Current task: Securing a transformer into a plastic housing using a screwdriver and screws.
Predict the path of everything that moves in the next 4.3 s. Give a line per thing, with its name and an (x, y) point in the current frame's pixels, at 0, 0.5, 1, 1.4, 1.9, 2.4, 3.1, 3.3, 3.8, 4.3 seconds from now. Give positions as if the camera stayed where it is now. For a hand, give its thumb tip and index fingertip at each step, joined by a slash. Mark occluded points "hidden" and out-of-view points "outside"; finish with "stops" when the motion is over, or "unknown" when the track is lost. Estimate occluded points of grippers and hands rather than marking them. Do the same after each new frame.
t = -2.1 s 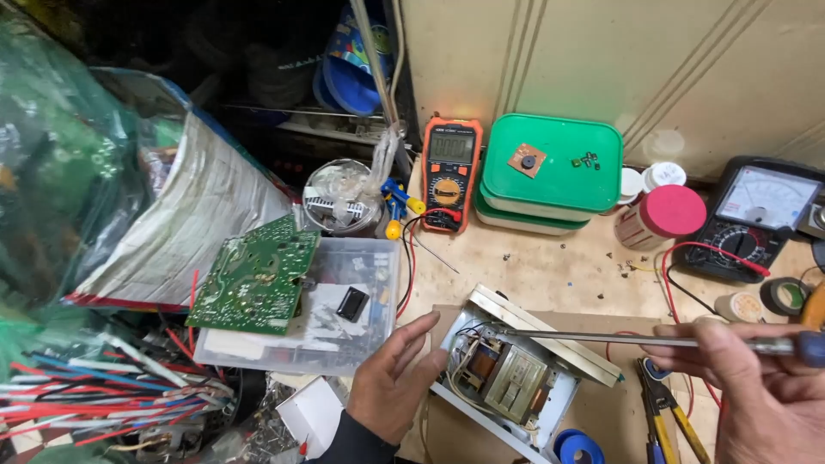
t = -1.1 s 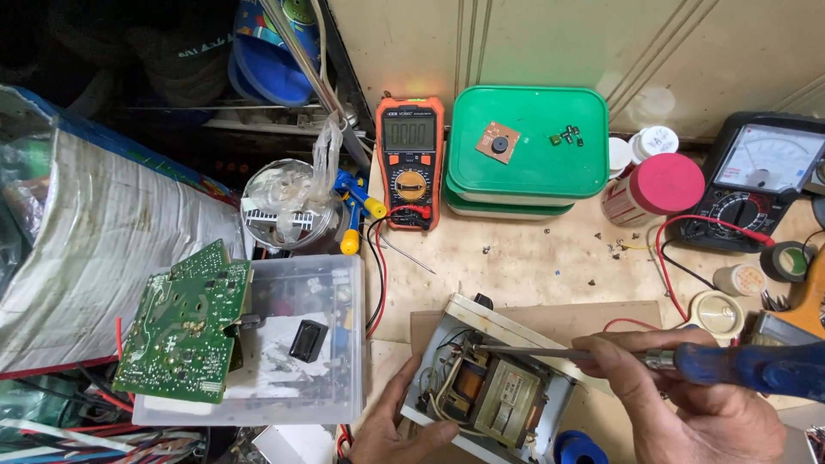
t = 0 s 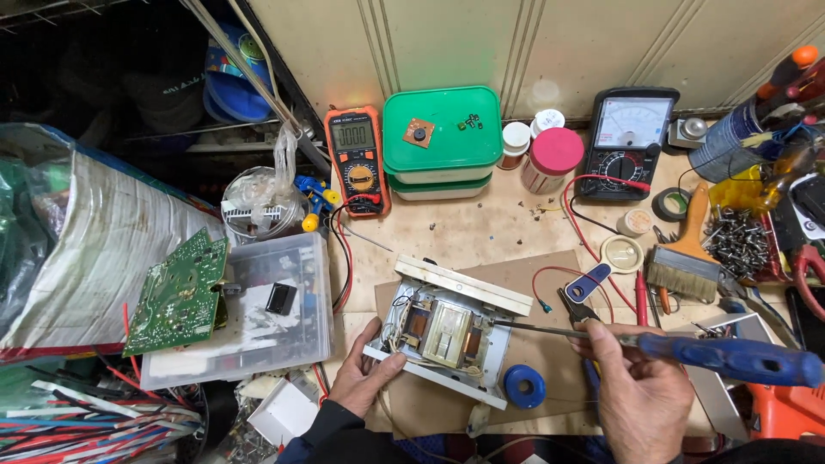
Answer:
long screwdriver with blue handle: (638, 342) (618, 342) (565, 339) (532, 289) (529, 285) (523, 289) stops
white housing with transformer: (446, 331) (444, 331) (445, 328) (469, 345) stops
left hand: (398, 362)/(379, 325) (395, 360)/(377, 323) (396, 359)/(379, 321) (388, 360)/(362, 308) (561, 329)/(546, 267) (534, 316)/(533, 282) (530, 325)/(511, 273) (523, 315)/(515, 286) (525, 328)/(520, 281) (514, 316)/(518, 295)
right hand: (596, 331)/(595, 336) (575, 332)/(579, 336) (536, 336)/(538, 327) (501, 305)/(526, 312) (509, 302)/(531, 323) (580, 343)/(523, 282) (502, 294)/(529, 294) (496, 326)/(509, 312) (515, 308)/(542, 289) (513, 322)/(541, 290)

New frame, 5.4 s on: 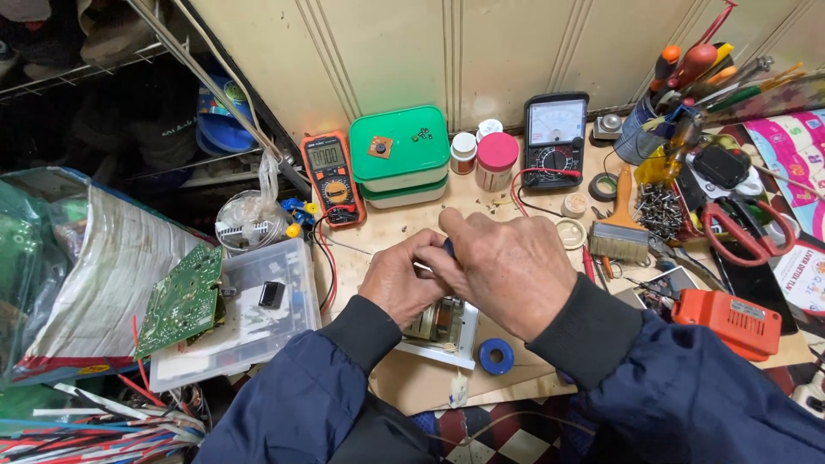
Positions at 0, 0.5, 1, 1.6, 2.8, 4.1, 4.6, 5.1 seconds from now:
long screwdriver with blue handle: (450, 247) (445, 250) (454, 241) (462, 241) (442, 239) (459, 205) (456, 204) (520, 230)
left hand: (459, 284)/(448, 259) (450, 279)/(451, 260) (459, 278)/(454, 238) (457, 278)/(455, 246) (453, 274)/(453, 252) unknown
right hand: (430, 244)/(462, 233) (440, 274)/(438, 239) (448, 249)/(461, 231) (443, 250)/(478, 231) (441, 255)/(441, 236) (426, 212)/(425, 208) (425, 213)/(424, 208) (480, 233)/(477, 234)

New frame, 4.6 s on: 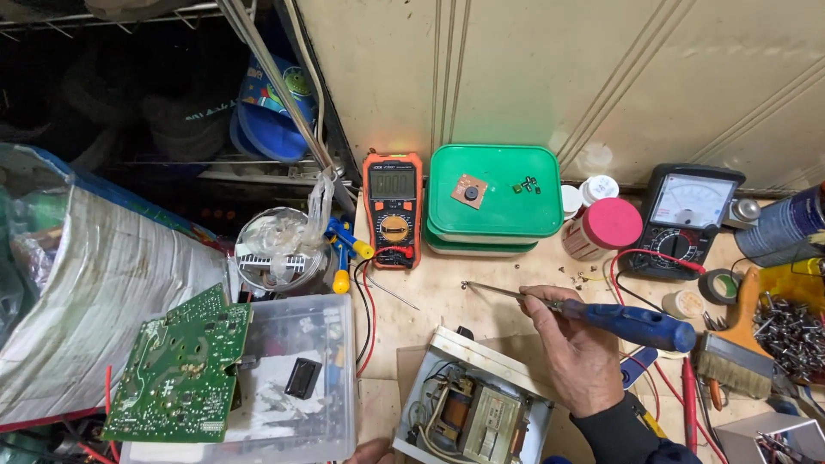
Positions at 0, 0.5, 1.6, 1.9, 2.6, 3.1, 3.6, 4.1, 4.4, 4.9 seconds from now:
long screwdriver with blue handle: (580, 311) (714, 411) outside outside outside outside outside (639, 451) (645, 453) (643, 460)
white housing with transformer: (483, 412) (483, 412) (483, 412) (483, 412) (483, 412) (483, 412) (483, 412) (483, 412) (483, 412) (483, 431)
right hand: (532, 310)/(527, 298) (637, 387)/(626, 382) outside outside outside outside outside (672, 460)/(642, 449) (652, 454)/(635, 443) (569, 436)/(561, 422)

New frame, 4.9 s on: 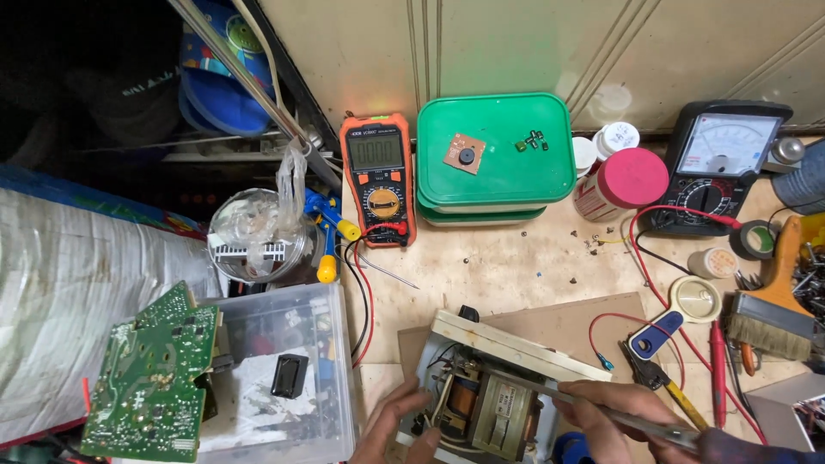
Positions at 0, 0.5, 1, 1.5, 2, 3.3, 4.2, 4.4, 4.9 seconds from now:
long screwdriver with blue handle: (670, 436) (603, 437) (596, 427) (609, 422) (609, 425) (628, 425) (617, 419) (612, 416) (613, 413)
left hand: (434, 434)/(431, 403) (429, 429)/(426, 420) (428, 424)/(426, 420) (430, 432)/(426, 409) (435, 442)/(432, 379) (418, 437)/(453, 351) (441, 441)/(458, 351) (440, 435)/(457, 353) (437, 436)/(464, 353)
right hand: (587, 413)/(578, 398) (536, 408)/(525, 394) (532, 402)/(527, 391) (540, 403)/(540, 386) (541, 408)/(536, 391) (552, 403)/(548, 394) (546, 398)/(545, 382) stops

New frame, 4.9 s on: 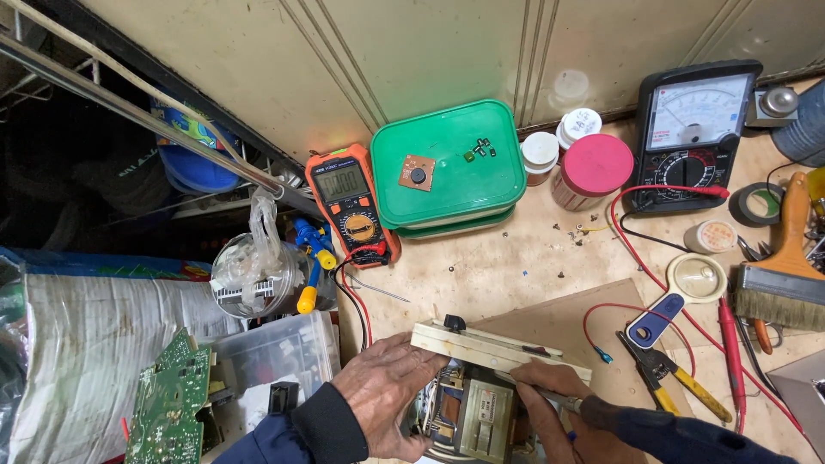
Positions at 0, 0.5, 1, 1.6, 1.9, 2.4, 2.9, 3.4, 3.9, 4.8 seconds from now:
left hand: (420, 441)/(444, 359) (417, 433)/(445, 358) (413, 434)/(437, 355) (417, 463)/(438, 359) (417, 461)/(438, 360) (416, 459)/(440, 362) (449, 454)/(439, 362) (415, 453)/(436, 363) (415, 441)/(436, 359) (419, 441)/(433, 366)

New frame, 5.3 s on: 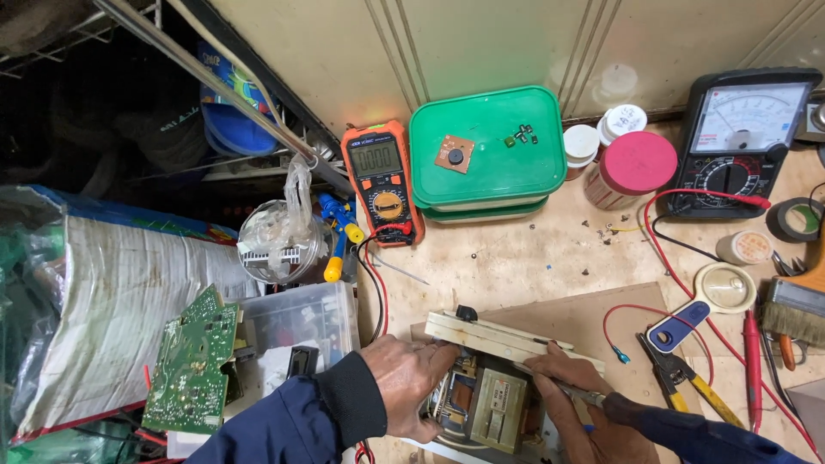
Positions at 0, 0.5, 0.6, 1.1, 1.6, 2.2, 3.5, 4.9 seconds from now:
long screwdriver with blue handle: (612, 406) (614, 402) (612, 400) (612, 399) (610, 398) (696, 454) outside (598, 407)
left hand: (434, 420)/(449, 348) (435, 423)/(450, 350) (436, 424)/(449, 351) (432, 429)/(444, 357) (429, 428)/(445, 357) (417, 403)/(414, 366) outside (404, 425)/(404, 398)
right hand: (545, 392)/(535, 374) (542, 390)/(534, 372) (544, 388)/(532, 375) (541, 389)/(530, 375) (541, 388)/(529, 375) (591, 417)/(568, 406) outside (517, 400)/(507, 379)

